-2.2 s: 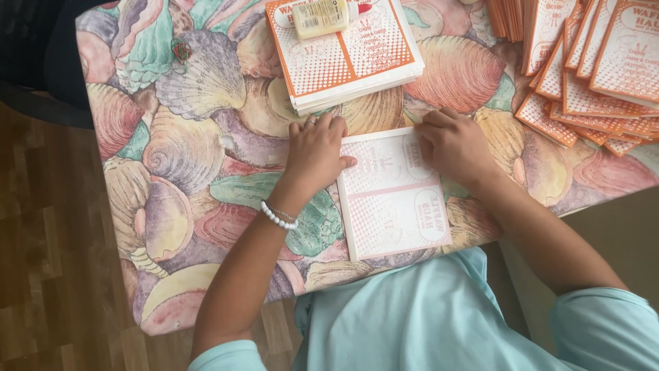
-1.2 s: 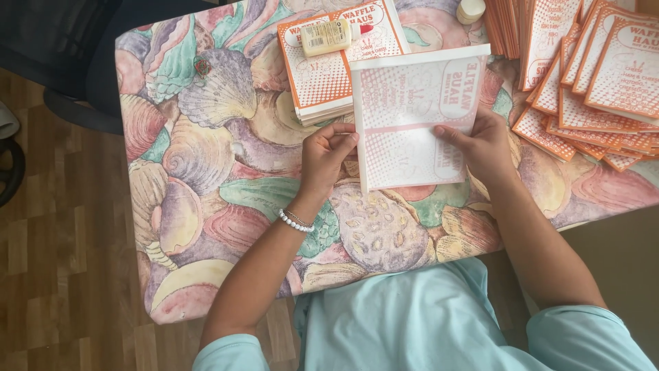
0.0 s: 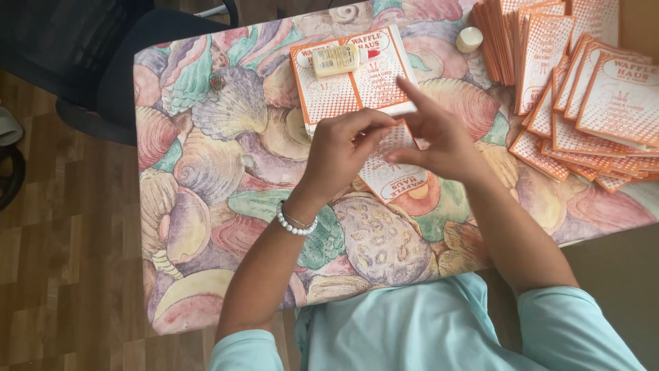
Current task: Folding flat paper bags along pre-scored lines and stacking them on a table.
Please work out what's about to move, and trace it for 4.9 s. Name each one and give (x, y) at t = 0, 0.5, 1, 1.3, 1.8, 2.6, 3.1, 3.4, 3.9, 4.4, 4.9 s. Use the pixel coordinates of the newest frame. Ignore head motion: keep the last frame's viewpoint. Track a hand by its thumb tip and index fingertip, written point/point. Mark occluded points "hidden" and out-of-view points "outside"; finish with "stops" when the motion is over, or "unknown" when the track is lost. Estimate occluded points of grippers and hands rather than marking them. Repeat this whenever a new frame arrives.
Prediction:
orange and white Waffle Haus paper bag: (393, 165) (409, 143) (408, 145) (407, 148) (394, 139) (385, 152) (380, 152) (383, 163) (389, 170) (384, 156) (404, 167)
left hand: (389, 129)/(396, 123) (397, 124)/(393, 107) (390, 121)/(388, 115) (387, 121)/(387, 116) (382, 115)/(384, 109) (378, 119)/(375, 115) (373, 126)/(369, 121) (380, 130)/(374, 123) (380, 133)/(374, 130) (354, 128)/(350, 128) (345, 158)/(348, 154)
right hand: (386, 165)/(400, 77) (413, 131)/(427, 95) (413, 133)/(427, 108) (412, 136)/(433, 95) (406, 147)/(418, 132) (420, 142)/(430, 103) (424, 140)/(432, 134) (432, 142)/(439, 136) (434, 140)/(439, 134) (350, 174)/(364, 151) (393, 190)/(388, 189)

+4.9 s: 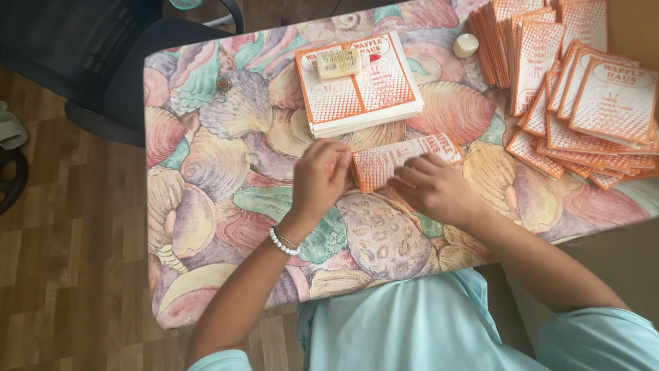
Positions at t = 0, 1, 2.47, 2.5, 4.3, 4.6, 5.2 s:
orange and white Waffle Haus paper bag: (406, 162) (405, 175) (405, 173) (404, 173) (404, 175) (404, 176) (413, 169)
left hand: (349, 153)/(352, 150) (379, 198)/(384, 166) (380, 202)/(396, 172) (380, 202)/(396, 172) (378, 207)/(387, 171) (381, 200)/(384, 169) (385, 198)/(382, 162)
right hand: (395, 184)/(391, 184) (411, 199)/(406, 202) (438, 191)/(426, 190) (433, 199)/(421, 197) unknown

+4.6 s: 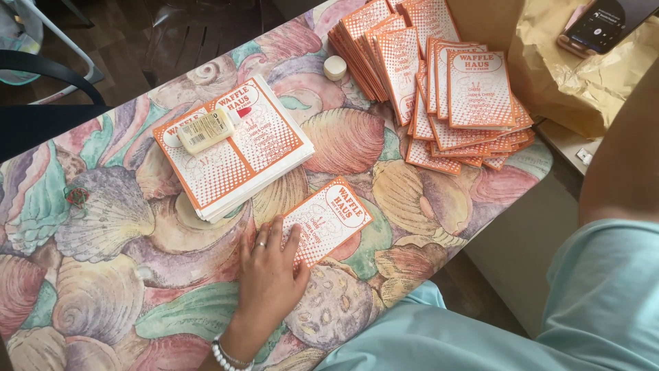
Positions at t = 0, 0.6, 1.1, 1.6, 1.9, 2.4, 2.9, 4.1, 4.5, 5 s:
orange and white Waffle Haus paper bag: (319, 226) (325, 213) (317, 217) (322, 233) (310, 229) (277, 219) (277, 221) (489, 87) stops
left hand: (306, 259)/(297, 225) (310, 254)/(292, 219) (303, 229)/(289, 210) (304, 228)/(292, 209) (281, 239)/(284, 239) (237, 232)/(240, 231) (234, 234)/(237, 234) (92, 213)/(65, 208) (224, 197)/(223, 190) (199, 190)/(179, 184)

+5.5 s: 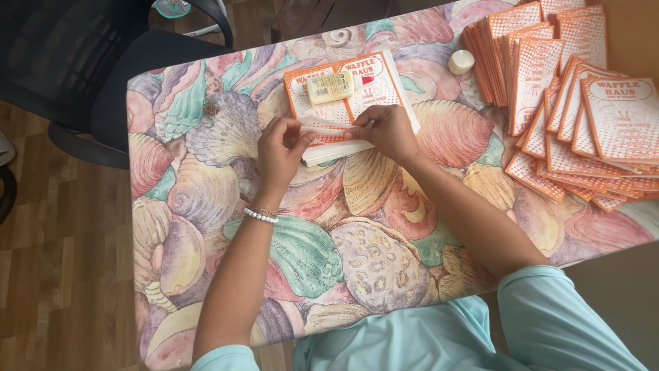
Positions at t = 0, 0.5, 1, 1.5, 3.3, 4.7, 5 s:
left hand: (318, 133)/(300, 129) (314, 139)/(311, 133) (318, 144)/(311, 141) (316, 143)/(312, 143) (319, 138)/(315, 139) (315, 117)/(308, 116) (321, 116)/(305, 113)
right hand: (347, 134)/(354, 128) outside outside outside outside (335, 134)/(348, 92) (336, 125)/(337, 122)

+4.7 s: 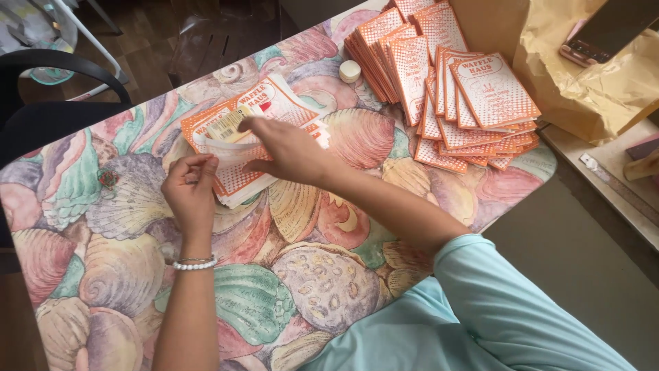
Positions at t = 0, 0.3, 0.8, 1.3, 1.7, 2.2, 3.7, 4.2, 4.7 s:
orange and white Waffle Haus paper bag: (252, 131) (255, 122) (257, 125) (257, 124) (254, 123) (252, 125) (202, 67) (221, 169) (266, 186)
left hand: (219, 157)/(211, 158) (223, 155)/(206, 156) (244, 183)/(245, 181) (243, 180)/(237, 175) (220, 163)/(212, 156) (229, 162)/(215, 145) (139, 83)/(135, 115) (133, 163)/(136, 166) (207, 213)/(214, 204)
right hand: (242, 170)/(241, 126) (245, 159)/(245, 155) (253, 153)/(250, 144) (252, 174)/(246, 168) (248, 161)/(244, 157) (243, 156)/(229, 123) (245, 130)/(240, 108) (254, 155)/(245, 119) (299, 184)/(303, 135)

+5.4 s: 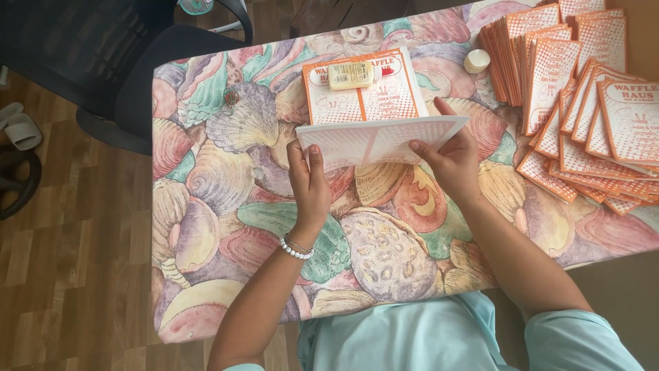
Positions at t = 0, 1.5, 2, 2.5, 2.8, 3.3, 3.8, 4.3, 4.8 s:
orange and white Waffle Haus paper bag: (375, 142) (368, 139) (409, 208) (398, 217) (397, 217) (400, 213) (391, 199) (383, 176) (390, 171)
left hand: (312, 147)/(319, 143) (315, 150)/(317, 137) (328, 207)/(334, 197) (346, 182)/(347, 175) (340, 186)/(343, 178) (340, 184)/(341, 182) (348, 172)/(333, 152) (321, 176)/(329, 182) (327, 178)/(330, 165)
right hand: (411, 146)/(435, 103) (347, 128)/(355, 88) (382, 167)/(379, 162) (371, 175)/(367, 174) (373, 174)/(370, 174) (372, 173)/(374, 169) (384, 157)/(381, 154) (436, 193)/(481, 121) (426, 183)/(463, 134)

